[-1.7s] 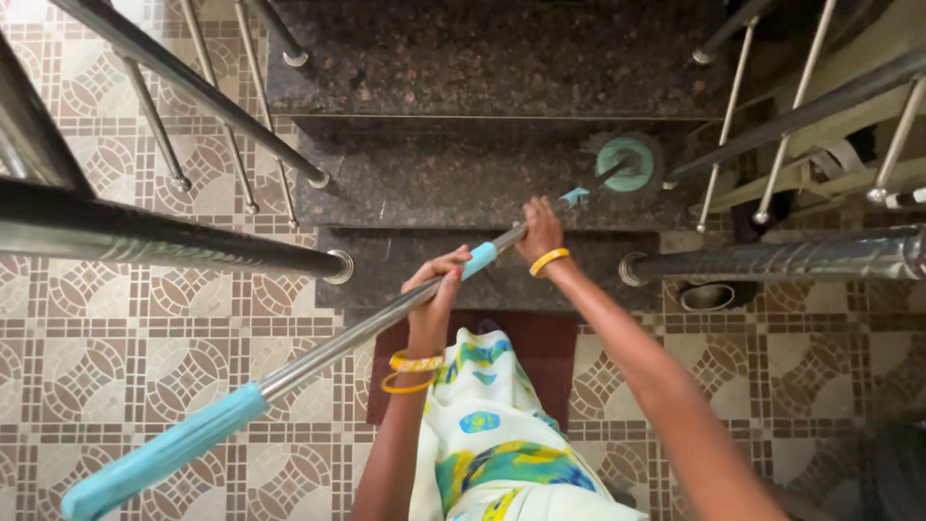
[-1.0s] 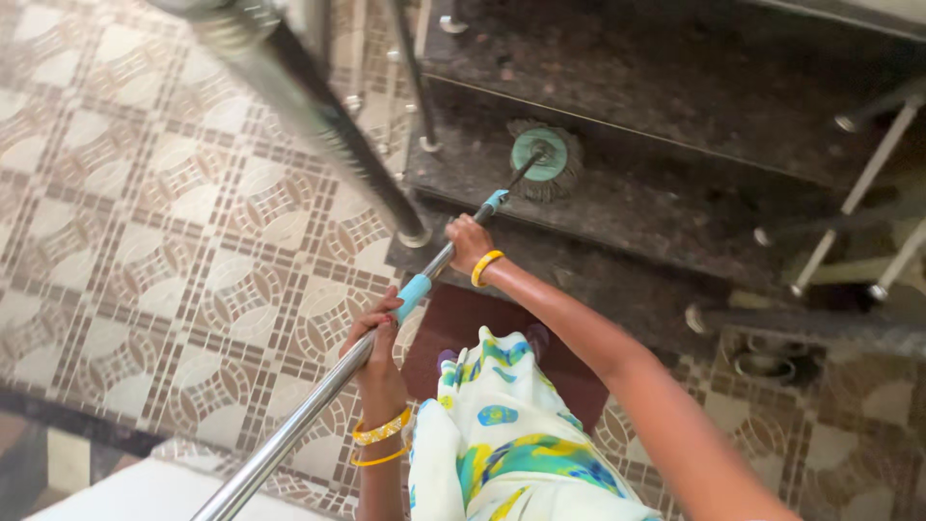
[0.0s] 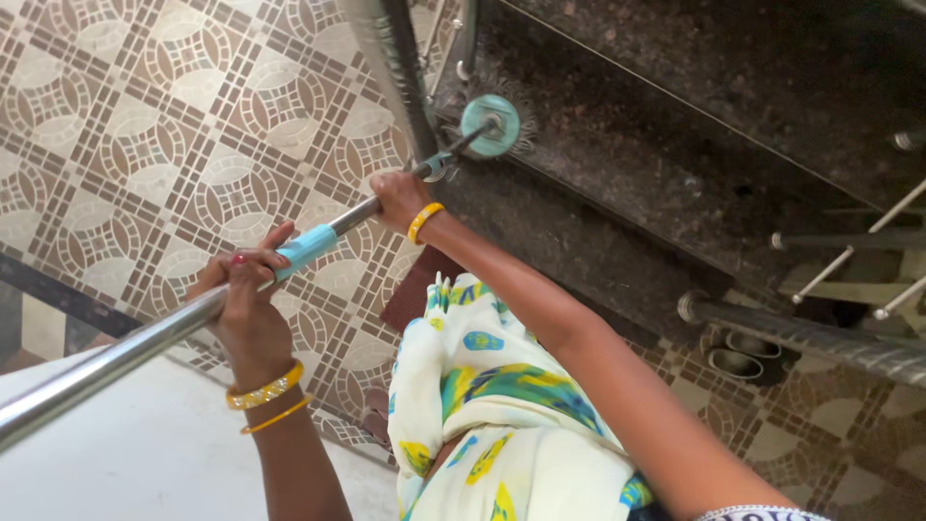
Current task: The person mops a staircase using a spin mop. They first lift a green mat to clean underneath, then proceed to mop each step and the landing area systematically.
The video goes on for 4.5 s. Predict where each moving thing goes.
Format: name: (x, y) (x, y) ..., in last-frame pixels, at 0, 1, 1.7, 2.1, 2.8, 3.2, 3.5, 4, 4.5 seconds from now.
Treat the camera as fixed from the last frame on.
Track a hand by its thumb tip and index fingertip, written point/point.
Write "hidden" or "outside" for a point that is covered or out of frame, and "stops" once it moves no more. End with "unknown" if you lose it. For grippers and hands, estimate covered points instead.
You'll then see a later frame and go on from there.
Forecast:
spin mop with steel handle and teal head: (307, 247) (610, 213) (353, 223) (417, 197) (593, 209) (696, 237) (753, 251) (751, 249) (709, 242)
left hand: (240, 252)/(262, 274) (621, 189)/(618, 212) (324, 231)/(335, 246) (393, 198)/(403, 216) (603, 198)/(597, 216) (738, 223)/(725, 238) (791, 249)/(782, 254) (781, 253)/(779, 255) (750, 237)/(746, 245)
right hand: (379, 202)/(382, 194) (638, 222)/(645, 221) (412, 182)/(413, 173) (469, 164)/(471, 157) (626, 207)/(633, 203) (710, 238)/(717, 241) (760, 244)/(765, 251) (757, 236)/(767, 242) (720, 245)/(730, 249)

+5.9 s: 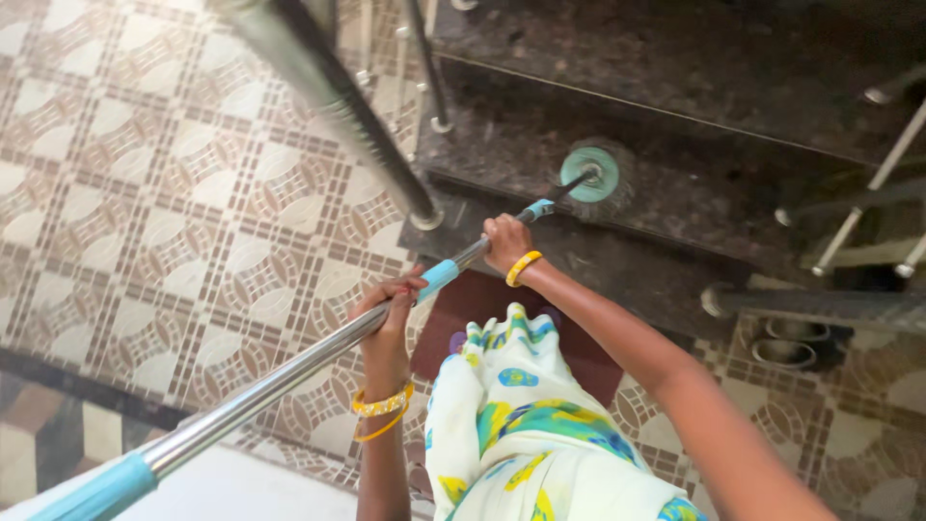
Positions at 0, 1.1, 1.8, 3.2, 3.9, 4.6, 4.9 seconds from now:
spin mop with steel handle and teal head: (437, 276) (353, 364) (452, 325) (397, 376) (565, 350) (412, 412) (351, 433)
left hand: (408, 291)/(414, 296) (310, 405)/(320, 408) (386, 374)/(400, 363) (321, 488)/(332, 507) (501, 388)/(495, 404) outside outside
right hand: (485, 236)/(491, 235) (393, 293)/(393, 287) (512, 290)/(516, 285) (419, 341)/(419, 336) (572, 331)/(576, 329) (432, 380)/(433, 377) (377, 400)/(372, 389)

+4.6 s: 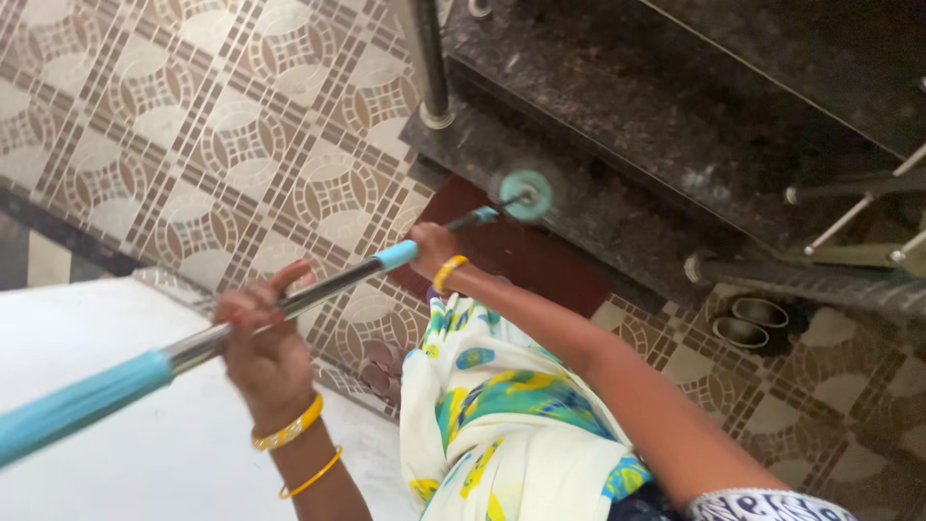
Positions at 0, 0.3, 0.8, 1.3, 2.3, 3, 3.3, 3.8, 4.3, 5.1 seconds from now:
spin mop with steel handle and teal head: (396, 255) (327, 264) (431, 234) (583, 246) (707, 307) (575, 238) (535, 225) (575, 234) (545, 206) (501, 194)
left hand: (245, 313)/(264, 320) (165, 363)/(194, 375) (275, 237)/(288, 262) (520, 195)/(514, 215) (682, 312)/(678, 316) (515, 228)/(518, 239) (448, 230)/(456, 240) (508, 224)/(524, 211) (488, 238)/(493, 210) (359, 186)/(370, 195)
right hand: (416, 251)/(418, 248) (355, 258)/(353, 246) (446, 232)/(447, 229) (574, 247)/(577, 246) (685, 298)/(693, 290) (562, 236)/(565, 235) (534, 223)/(539, 221) (584, 233)/(589, 227) (540, 207)/(556, 206) (483, 200)/(500, 189)

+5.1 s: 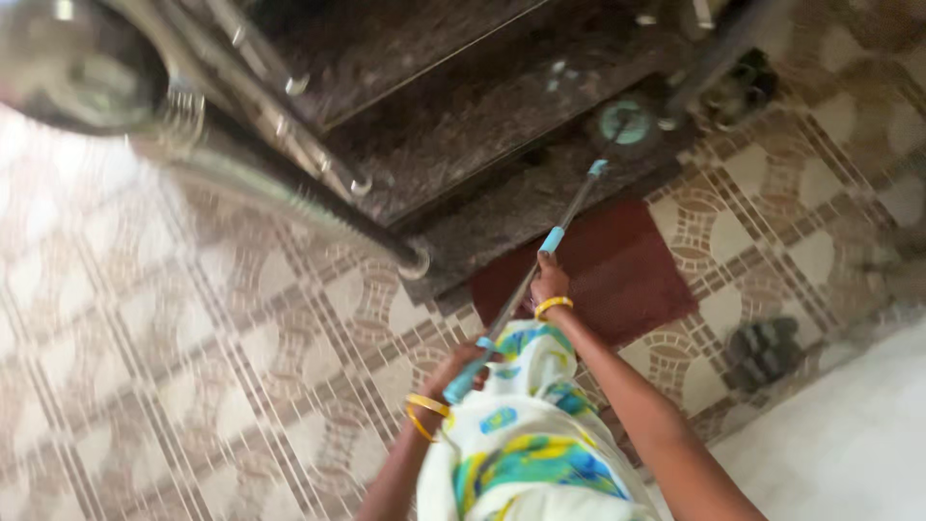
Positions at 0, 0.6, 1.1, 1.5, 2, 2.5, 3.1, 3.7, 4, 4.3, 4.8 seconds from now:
spin mop with steel handle and teal head: (551, 242) (552, 274) (593, 203) (560, 230) (592, 203) (535, 282) (309, 481) (311, 483) (345, 442) (411, 361) (358, 421)
left hand: (490, 355)/(497, 351) (483, 403)/(489, 349) (536, 309)/(540, 263) (503, 344)/(507, 294) (538, 313)/(544, 272) (477, 429)/(500, 387) outside outside outside (331, 442)/(345, 446) outside
right hand: (538, 261)/(537, 242) (519, 310)/(510, 322) (562, 232)/(556, 244) (526, 264)/(522, 276) (562, 234)/(559, 246) (525, 283)/(529, 262) (328, 454)/(327, 446) (344, 447)/(334, 441) (372, 413)/(366, 407) (436, 339)/(434, 334) (398, 378)/(397, 378)

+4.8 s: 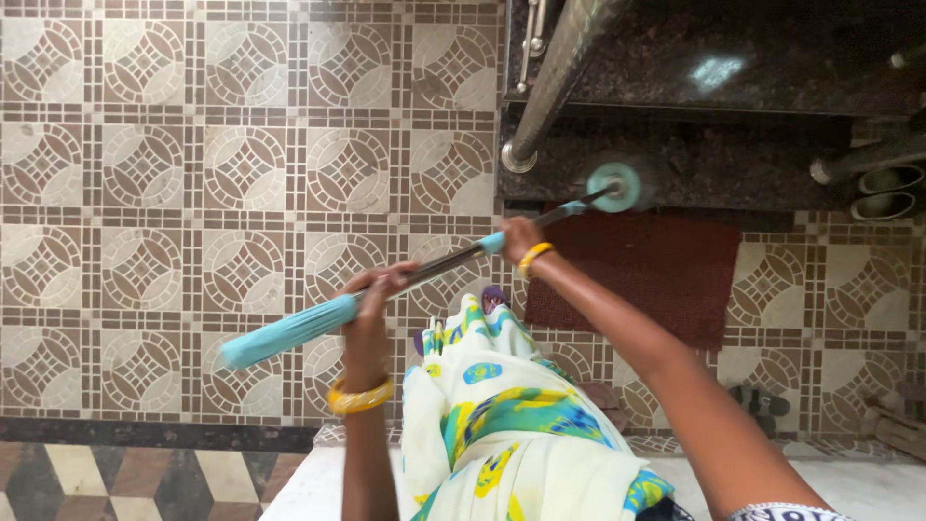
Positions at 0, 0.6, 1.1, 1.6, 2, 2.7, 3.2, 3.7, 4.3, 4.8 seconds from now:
spin mop with steel handle and teal head: (493, 242) (353, 309) (320, 301) (319, 200) (294, 145) (212, 83) outside outside outside outside
left hand: (384, 279)/(397, 282) (196, 421)/(207, 430) (136, 446)/(152, 453) (144, 266)/(158, 277) (84, 136)/(106, 155) outside outside outside outside outside
right hand: (505, 237)/(504, 236) (376, 292)/(377, 283) (359, 280)/(359, 269) (359, 206)/(357, 196) (344, 158)/(343, 156) (292, 125)/(289, 116) outside outside outside outside

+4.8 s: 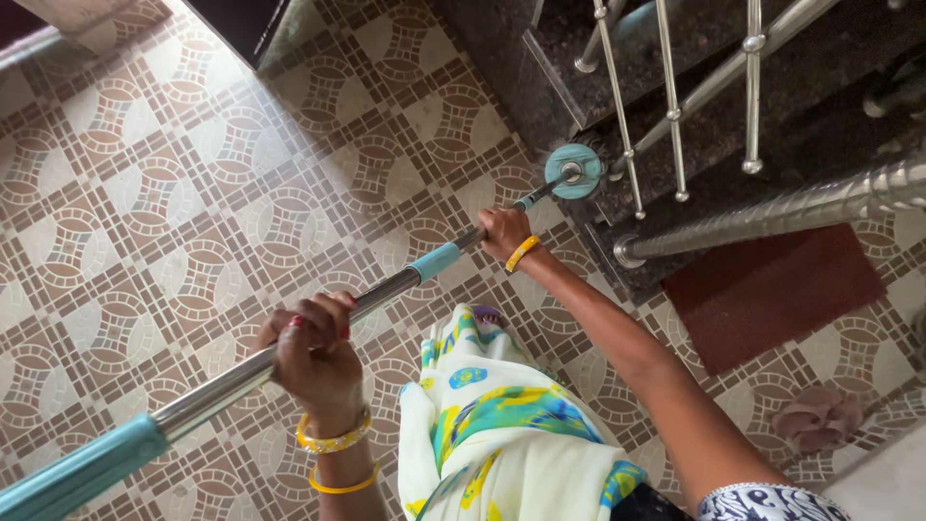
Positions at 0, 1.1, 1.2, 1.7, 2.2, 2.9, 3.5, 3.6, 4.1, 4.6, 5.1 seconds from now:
spin mop with steel handle and teal head: (435, 260) (338, 225) (340, 230) (328, 254) (343, 239) (143, 222) (161, 52) (145, 6) outside outside outside
left hand: (297, 323)/(310, 345) (181, 336)/(200, 329) (225, 296)/(237, 291) (204, 284)/(231, 292) (219, 265)/(241, 281) outside/(16, 337) outside/(90, 11) outside outside outside outside
right hand: (486, 230)/(489, 228) (410, 164)/(419, 154) (411, 159)/(423, 151) (425, 186)/(436, 187) (432, 183)/(439, 180) (293, 88)/(298, 82) outside outside outside outside outside

